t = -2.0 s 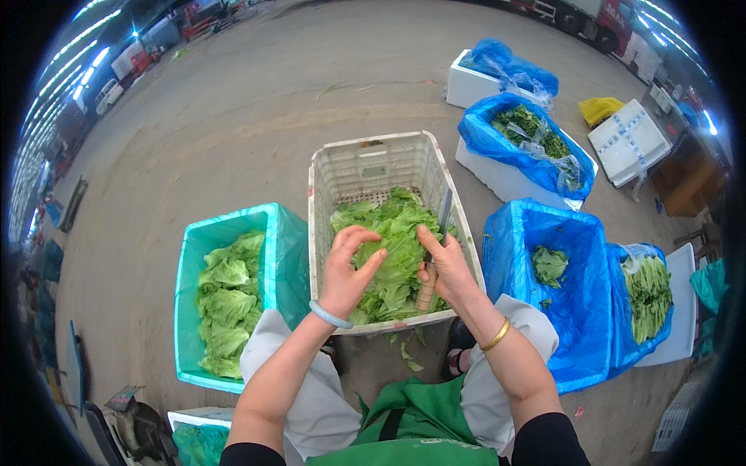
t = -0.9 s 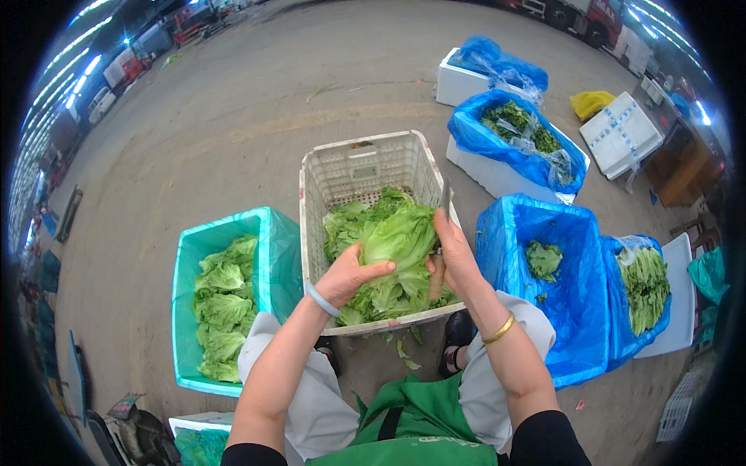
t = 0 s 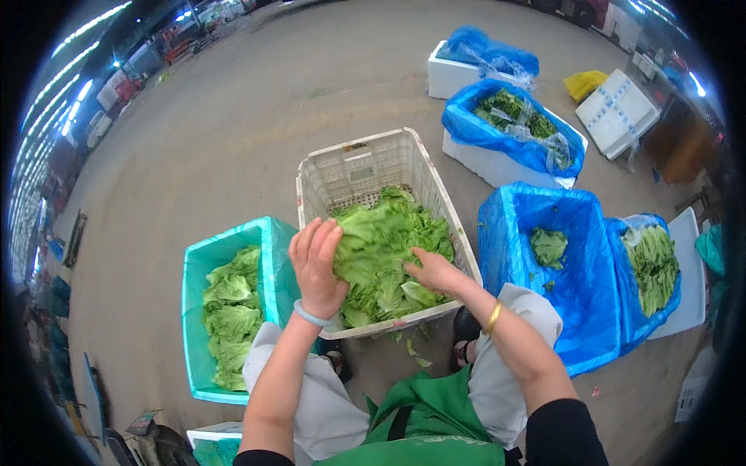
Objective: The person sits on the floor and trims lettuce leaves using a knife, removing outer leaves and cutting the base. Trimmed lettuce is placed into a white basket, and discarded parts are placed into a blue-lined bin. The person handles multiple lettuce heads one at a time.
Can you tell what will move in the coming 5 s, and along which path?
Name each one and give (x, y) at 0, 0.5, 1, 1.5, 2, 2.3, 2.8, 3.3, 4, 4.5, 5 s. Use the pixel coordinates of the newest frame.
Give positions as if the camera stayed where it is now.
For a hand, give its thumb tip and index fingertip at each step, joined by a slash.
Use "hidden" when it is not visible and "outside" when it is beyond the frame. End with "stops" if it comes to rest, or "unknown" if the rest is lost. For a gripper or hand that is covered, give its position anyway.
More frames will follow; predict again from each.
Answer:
knife with wooden handle: (436, 233) (434, 234) (436, 243) (428, 235) (421, 254) (418, 261) (419, 287) (392, 271) (435, 264) (560, 282) (559, 257)
pale green lettuce head: (367, 241) (371, 222) (353, 234) (358, 274) (359, 251) (245, 253) (222, 264) stops
left hand: (344, 255)/(343, 225) (339, 238)/(323, 214) (353, 241)/(342, 211) (345, 270)/(370, 236) (351, 244)/(353, 228) (233, 245)/(235, 246) (231, 264)/(213, 271) (270, 263)/(270, 254) (341, 254)/(333, 250) (355, 309)/(359, 286) (360, 321)/(363, 300)
right hand: (411, 252)/(414, 243) (409, 250)/(407, 222) (406, 262)/(404, 231) (402, 242)/(402, 213) (420, 253)/(433, 233) (417, 273)/(421, 261) (418, 293)/(413, 281) (411, 290)/(402, 251) (457, 286)/(459, 235) (550, 273)/(547, 281) (551, 250)/(551, 254)

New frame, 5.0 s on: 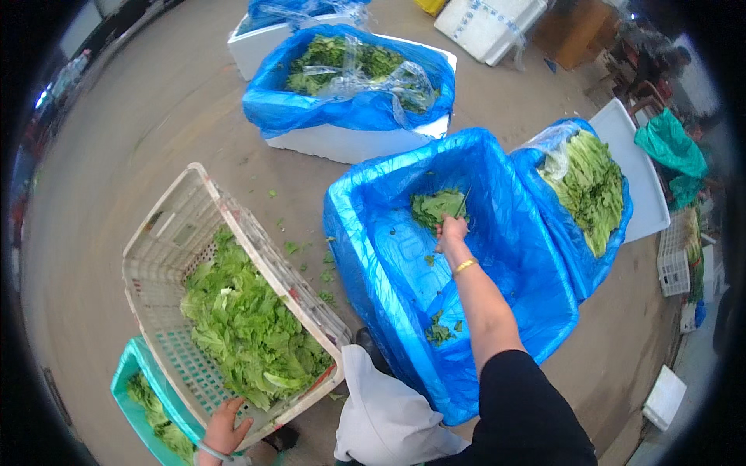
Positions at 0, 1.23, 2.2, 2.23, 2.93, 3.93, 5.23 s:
knife with wooden handle: (456, 217) (205, 372) (202, 395) (202, 395) (197, 357) (256, 327) (231, 366)
leafy green lettuce head: (437, 209) (172, 429) (198, 431) (198, 432) (174, 434) (182, 344) (153, 383)
left hand: (251, 424)/(241, 400) (163, 403)/(161, 372) (215, 408)/(190, 379) (215, 408)/(189, 379) (204, 417)/(169, 400) (221, 404)/(203, 395) (187, 375)/(190, 382)
right hand: (442, 214)/(445, 217) (212, 405)/(212, 374) (224, 384)/(186, 366) (224, 384)/(185, 367) (187, 379)/(216, 374) (232, 309)/(223, 313) (205, 376)/(213, 351)

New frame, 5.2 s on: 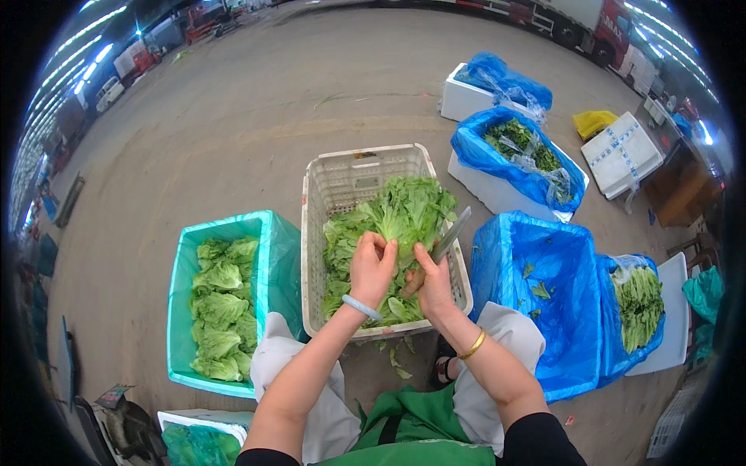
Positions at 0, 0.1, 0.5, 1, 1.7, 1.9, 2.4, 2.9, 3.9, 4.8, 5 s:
knife with wooden handle: (438, 250) (438, 251) (443, 248) (443, 236) (437, 251) (421, 278) (420, 280) (439, 251) (440, 247) (432, 262) (432, 264)
leafy green lettuce head: (410, 214) (411, 216) (420, 210) (396, 208) (418, 221) (421, 223) (425, 229) (418, 227) (386, 203) (404, 235) (404, 237)
left hand: (392, 241)/(381, 249) (393, 244)/(382, 249) (360, 240)/(360, 246) (396, 249)/(379, 222) (397, 250)/(383, 236) (387, 244)/(379, 242) (366, 241)/(369, 242) (402, 258)/(398, 246) (387, 242)/(365, 226) (385, 245)/(374, 241) (380, 247)/(371, 247)
right hand: (421, 244)/(423, 240) (423, 242)/(418, 241) (443, 232)/(426, 231) (425, 235)/(422, 236) (426, 244)/(414, 246) (439, 239)/(417, 240) (440, 243)/(418, 244) (421, 253)/(418, 246) (423, 250)/(424, 249) (404, 257)/(410, 254) (407, 257)/(413, 254)

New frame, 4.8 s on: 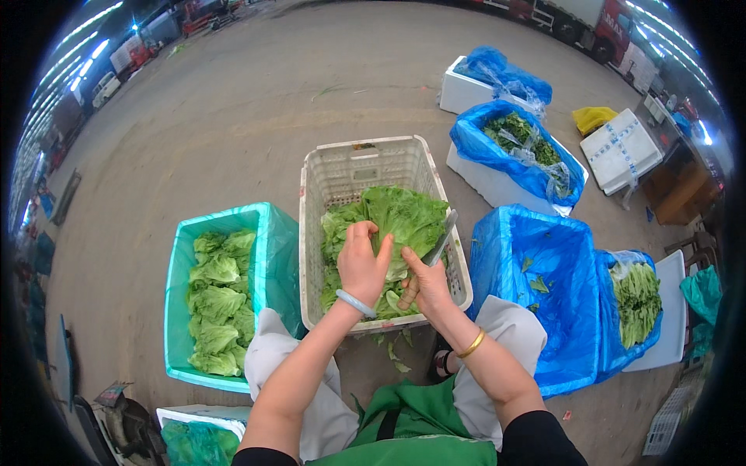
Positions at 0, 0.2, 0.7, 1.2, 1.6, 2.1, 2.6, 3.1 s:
knife with wooden handle: (432, 255) (432, 257) (432, 268) (426, 274) (421, 276) (422, 281) hidden hidden
leafy green lettuce head: (404, 227) (405, 229) (407, 234) (421, 222) (415, 228) (405, 221) (361, 236) (371, 248)
left hand: (385, 237)/(374, 233) (380, 239)/(371, 239) (385, 237)/(379, 239) (370, 230)/(367, 226) (390, 242)/(384, 243) (399, 244)/(402, 243) (361, 260)/(344, 236) (373, 277)/(359, 250)
right hand: (404, 250)/(410, 247) (408, 250)/(413, 247) (425, 246)/(410, 253) (438, 235)/(418, 234) (433, 240)/(413, 240) (421, 236)/(411, 241) (443, 224)/(445, 193) (430, 221)/(434, 193)

